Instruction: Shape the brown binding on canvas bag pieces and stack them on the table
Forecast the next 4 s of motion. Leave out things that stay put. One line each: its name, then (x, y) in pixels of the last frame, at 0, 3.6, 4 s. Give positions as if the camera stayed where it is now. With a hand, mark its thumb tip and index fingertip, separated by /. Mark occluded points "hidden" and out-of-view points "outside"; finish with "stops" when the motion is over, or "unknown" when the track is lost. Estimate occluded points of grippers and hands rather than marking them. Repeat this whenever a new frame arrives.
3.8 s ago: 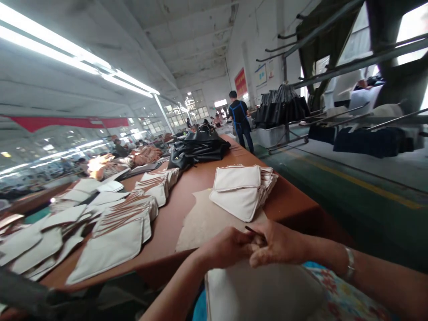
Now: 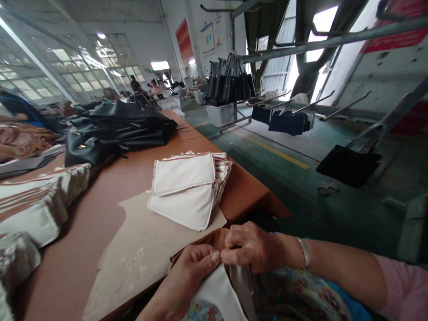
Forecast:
cream canvas bag piece with brown binding: (222, 284) (145, 231) (173, 216)
thin dark metal hand tool: (249, 275) (220, 192) (220, 163)
right hand: (233, 261)/(226, 265) (211, 201)/(209, 194) (214, 169)/(218, 176)

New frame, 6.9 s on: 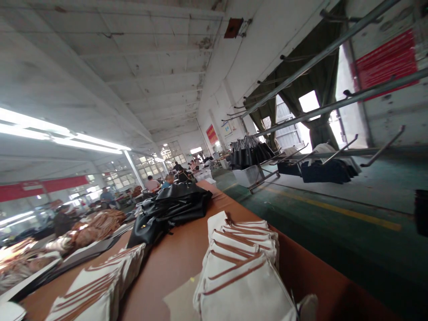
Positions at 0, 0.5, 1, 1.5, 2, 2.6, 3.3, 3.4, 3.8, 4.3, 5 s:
thin dark metal hand tool: hidden (279, 256) outside outside outside outside outside outside outside outside outside
right hand: (240, 204)/(219, 219) (277, 275)/(270, 276) outside outside outside outside outside outside outside outside outside

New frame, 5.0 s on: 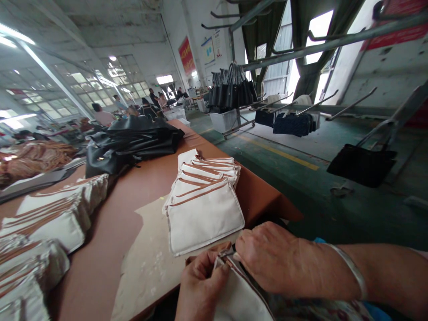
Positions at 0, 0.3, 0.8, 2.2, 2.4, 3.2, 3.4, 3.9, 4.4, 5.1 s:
cream canvas bag piece with brown binding: (237, 292) (238, 290) (241, 287) (235, 287) (233, 291) (244, 293) (243, 294) (248, 291) (261, 291) (233, 317)
thin dark metal hand tool: (227, 251) (226, 249) (228, 247) (230, 222) (236, 244) (230, 230) (237, 226) (245, 218) (245, 210) (229, 232)
left hand: (229, 261)/(223, 269) (228, 257)/(221, 268) (226, 253)/(225, 257) (222, 248)/(221, 265) unknown
right hand: (249, 255)/(248, 260) (242, 256)/(244, 260) (252, 254)/(247, 257) (224, 252)/(221, 250) (227, 254)/(224, 257) (232, 265)/(240, 260) (231, 265)/(236, 262) (243, 246)/(244, 247) (249, 253)/(242, 246) (227, 282)/(225, 269)

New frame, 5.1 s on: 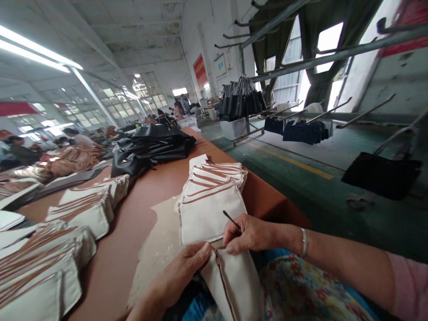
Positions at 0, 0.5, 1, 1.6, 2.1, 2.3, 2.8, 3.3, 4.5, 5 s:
cream canvas bag piece with brown binding: (233, 284) (238, 276) (238, 276) (236, 275) (238, 269) (239, 268) (247, 272) (240, 278) (238, 258) (178, 224)
thin dark metal hand tool: (232, 220) (237, 232) (239, 261) (247, 262) (242, 209) (240, 208) (235, 218) (263, 272) (232, 212) (182, 173)
left hand: (214, 246)/(221, 265) (229, 248)/(227, 257) (236, 247)/(235, 256) (234, 250)/(233, 260) (237, 247)/(231, 262) (235, 243)/(231, 259) (236, 243)/(239, 259) (238, 235)/(238, 262) unknown
right hand: (229, 257)/(228, 250) (236, 247)/(232, 245) (237, 248)/(238, 247) (243, 254)/(239, 252) (248, 239)/(242, 241) (241, 238)/(239, 238) (241, 245)/(236, 243) (247, 252)/(244, 253) (228, 231)/(226, 227) (181, 194)/(187, 192)

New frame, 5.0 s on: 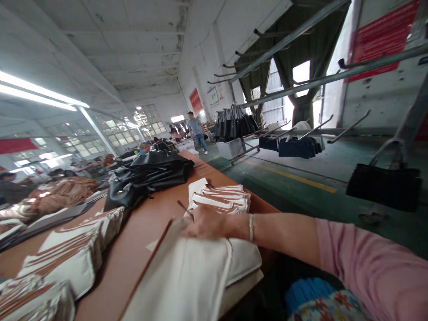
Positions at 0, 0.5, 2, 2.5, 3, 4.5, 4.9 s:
cream canvas bag piece with brown binding: (182, 276) (221, 256) (220, 244) stops
thin dark metal hand tool: (185, 210) (232, 175) (217, 236) (255, 283) outside (267, 269) (268, 283)
right hand: (185, 235)/(191, 232) (223, 187)/(225, 192) (219, 273)/(201, 264) (253, 317)/(252, 316) (266, 316)/outside outside outside

